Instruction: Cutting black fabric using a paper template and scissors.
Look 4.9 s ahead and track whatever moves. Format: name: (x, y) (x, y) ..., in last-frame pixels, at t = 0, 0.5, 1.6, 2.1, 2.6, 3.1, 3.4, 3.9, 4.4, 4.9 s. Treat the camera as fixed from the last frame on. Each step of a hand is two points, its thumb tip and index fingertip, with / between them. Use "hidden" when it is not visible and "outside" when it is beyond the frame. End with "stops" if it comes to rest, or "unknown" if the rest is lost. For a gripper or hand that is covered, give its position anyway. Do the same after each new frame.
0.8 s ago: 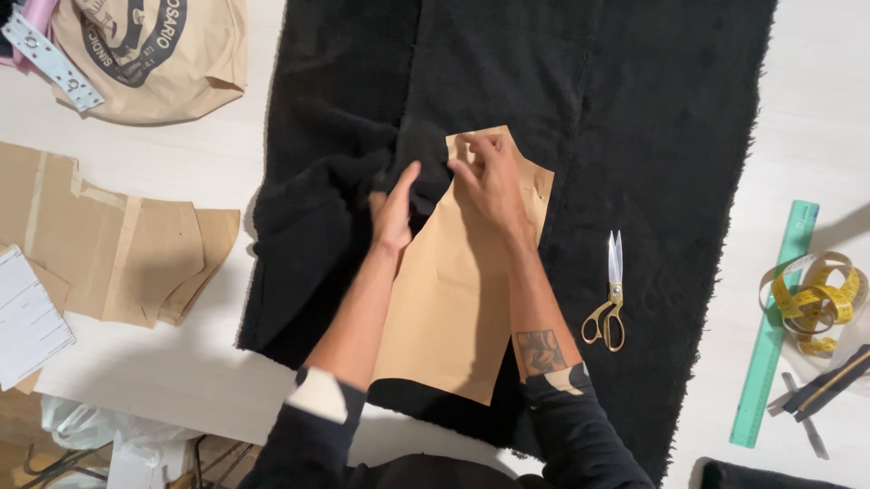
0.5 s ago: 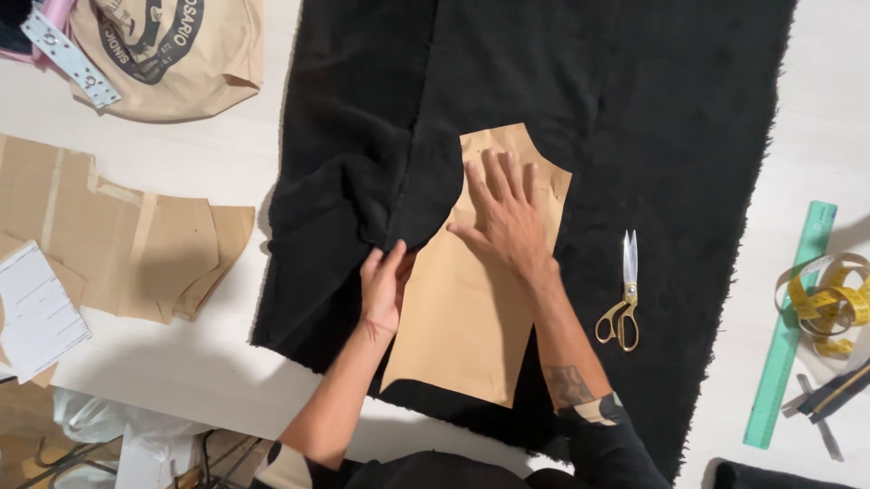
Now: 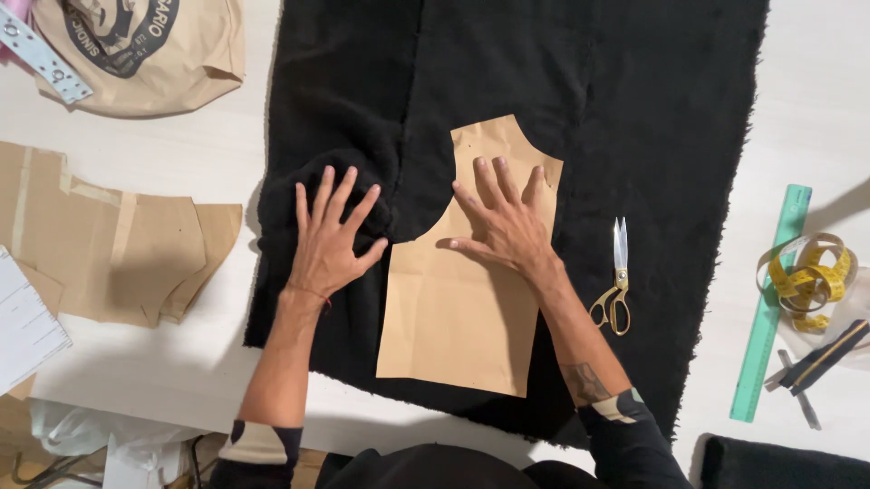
gold-handled scissors: (620, 280) (620, 280) (616, 319) (553, 320) (546, 312) (543, 310) (546, 309) (543, 308) (544, 292) (533, 286)
large black fabric sheet: (503, 183) (492, 206) stops
left hand: (379, 242)/(373, 188) (492, 215)/(479, 158) (543, 267)/(559, 192) (542, 267)/(555, 192) (539, 254)/(558, 194) (534, 250)/(558, 194) (529, 247)/(557, 194) (525, 247)/(554, 195) (540, 244)/(556, 198) (530, 237)/(549, 191)
right hand: (446, 244)/(458, 182) (517, 194)/(550, 146) (600, 338)/(595, 314) (602, 338)/(538, 351) (585, 329)/(525, 334) (582, 330)/(525, 337) (584, 329)/(527, 338) (580, 328)/(521, 334) (574, 315)/(518, 319) (562, 308)/(522, 319)

